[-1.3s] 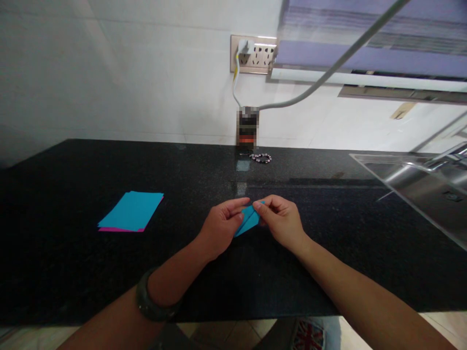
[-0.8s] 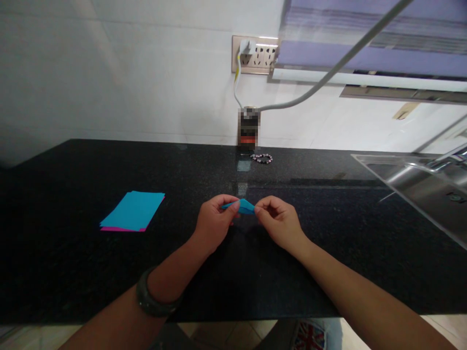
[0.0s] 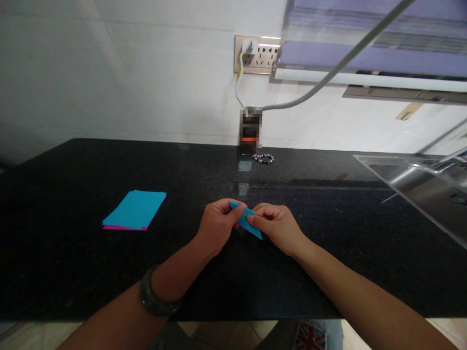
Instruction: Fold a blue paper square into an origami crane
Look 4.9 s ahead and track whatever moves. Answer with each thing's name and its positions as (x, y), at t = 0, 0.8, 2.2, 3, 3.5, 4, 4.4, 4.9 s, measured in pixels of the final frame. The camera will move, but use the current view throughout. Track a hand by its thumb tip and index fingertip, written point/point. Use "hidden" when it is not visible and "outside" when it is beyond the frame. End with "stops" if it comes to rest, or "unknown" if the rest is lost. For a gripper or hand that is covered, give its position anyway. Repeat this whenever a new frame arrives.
folded blue origami paper: (247, 221) (247, 214) (245, 227) (247, 228) (250, 225) (248, 227) stops
left hand: (247, 206)/(248, 210) (241, 201)/(248, 205) (248, 208)/(250, 212) (249, 209)/(252, 211) (255, 217)/(255, 218) (255, 217)/(258, 220) stops
right hand: (250, 218)/(253, 227) (251, 213)/(252, 223) (251, 211)/(254, 215) (253, 210)/(256, 215) (257, 208)/(259, 213) (253, 211)/(256, 213) stops

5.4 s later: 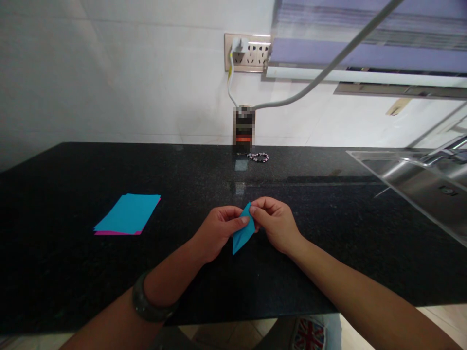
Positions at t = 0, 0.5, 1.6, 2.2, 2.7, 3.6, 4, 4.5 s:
folded blue origami paper: (244, 229) (244, 230) (245, 212) (247, 211) (242, 225) (243, 228) (249, 215) (257, 199)
left hand: (251, 220)/(255, 222) (250, 220)/(254, 223) (242, 216)/(242, 221) (244, 217)/(244, 221) (246, 212)/(247, 219) (251, 216)/(250, 220) (254, 221)/(253, 214) (247, 210)/(248, 218)
right hand: (250, 208)/(250, 211) (252, 205)/(252, 214) (252, 209)/(253, 210) (252, 209)/(255, 211) (254, 202)/(249, 204) (247, 210)/(255, 216) (255, 202)/(263, 211) (268, 191)/(270, 196)

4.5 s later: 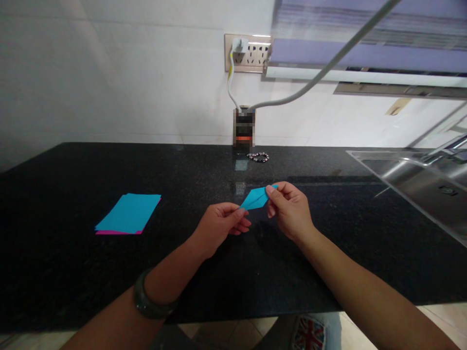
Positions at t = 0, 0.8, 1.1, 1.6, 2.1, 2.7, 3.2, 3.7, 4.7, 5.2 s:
folded blue origami paper: (257, 198) (241, 205) (242, 207) (244, 208) (238, 205) (234, 207) (234, 205) (237, 201) (242, 206) (244, 210)
left hand: (247, 209)/(248, 217) (240, 202)/(248, 214) (239, 202)/(244, 215) (242, 204)/(245, 208) (237, 201)/(242, 204) (235, 199)/(237, 207) (233, 197)/(235, 205) (240, 205)/(241, 203) stops
right hand: (268, 190)/(269, 195) (247, 218)/(247, 206) (256, 210)/(249, 202) (256, 209)/(253, 200) (249, 213)/(248, 200) (246, 224)/(243, 199) (245, 223)/(243, 200) (253, 209)/(251, 196) (251, 210)/(249, 203) (249, 211)/(251, 209)

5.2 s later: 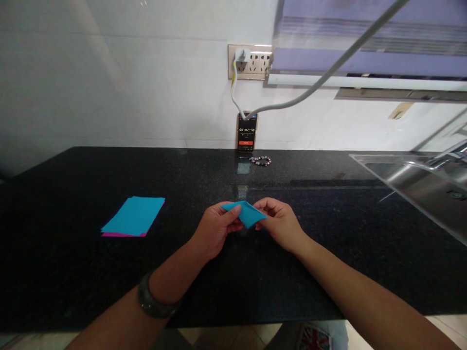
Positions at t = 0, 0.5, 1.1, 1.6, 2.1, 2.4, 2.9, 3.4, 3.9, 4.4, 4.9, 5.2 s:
folded blue origami paper: (247, 214) (243, 211) (241, 210) (241, 211) (242, 212) (242, 213) (243, 211) (245, 209) (252, 216) (255, 219) (249, 210) (248, 210)
left hand: (243, 207)/(244, 210) (239, 204)/(242, 208) (239, 207)/(242, 208) (242, 208)/(243, 210) (243, 209)/(245, 211) (243, 209)/(247, 212) (242, 207)/(244, 209) (241, 207)/(241, 209) (249, 214)/(249, 215) (250, 216)/(251, 219) (250, 213)/(243, 212) (249, 211)/(241, 209)
right hand: (252, 215)/(253, 213) (249, 220)/(247, 206) (254, 217)/(245, 205) (253, 219)/(244, 208) (257, 218)/(245, 207) (257, 219)/(244, 208) (258, 217)/(248, 208) (262, 213)/(253, 207) (252, 216)/(250, 212) (255, 214)/(247, 209) (258, 212)/(263, 198) (257, 215)/(253, 206)

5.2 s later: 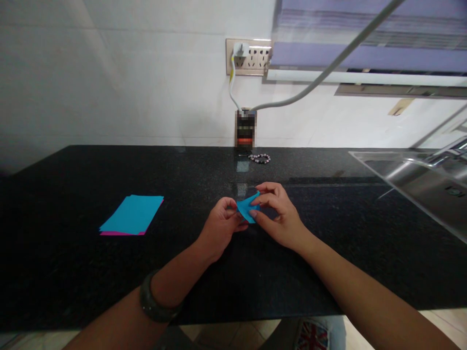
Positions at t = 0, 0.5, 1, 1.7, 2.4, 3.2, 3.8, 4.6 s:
left hand: (248, 209)/(240, 207) (250, 213)/(252, 216) (251, 215)/(253, 223) (250, 213)/(252, 217) (248, 212)/(249, 213) (248, 213)/(249, 213) (248, 213)/(245, 210) (250, 218)/(253, 214)
right hand: (256, 213)/(252, 205) (255, 208)/(250, 207) (254, 208)/(251, 212) (251, 218)/(245, 213) (250, 221)/(239, 213) (249, 222)/(241, 214) (254, 216)/(245, 214) (249, 212)/(251, 214)

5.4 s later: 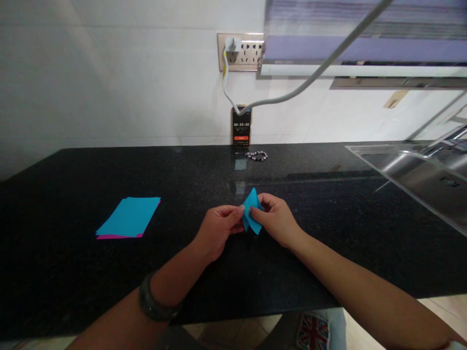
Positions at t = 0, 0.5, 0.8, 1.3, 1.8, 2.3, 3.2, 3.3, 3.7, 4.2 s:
folded blue origami paper: (252, 211) (251, 213) (250, 216) (249, 217) (237, 202) (237, 202) (236, 204) (238, 205) (241, 206) (243, 209)
left hand: (245, 208)/(248, 215) (248, 210)/(250, 216) (249, 210)/(250, 214) (248, 213)/(249, 213) (236, 202)/(233, 201) (241, 207)/(236, 203) (245, 209)/(239, 204) (245, 211)/(239, 205) stops
right hand: (247, 211)/(250, 208) (250, 205)/(248, 209) (248, 207)/(246, 211) (249, 207)/(248, 221) (245, 217)/(248, 200) (249, 210)/(244, 205) (248, 209)/(241, 210) (248, 209)/(242, 209) (247, 206)/(242, 209) (248, 204)/(247, 205)

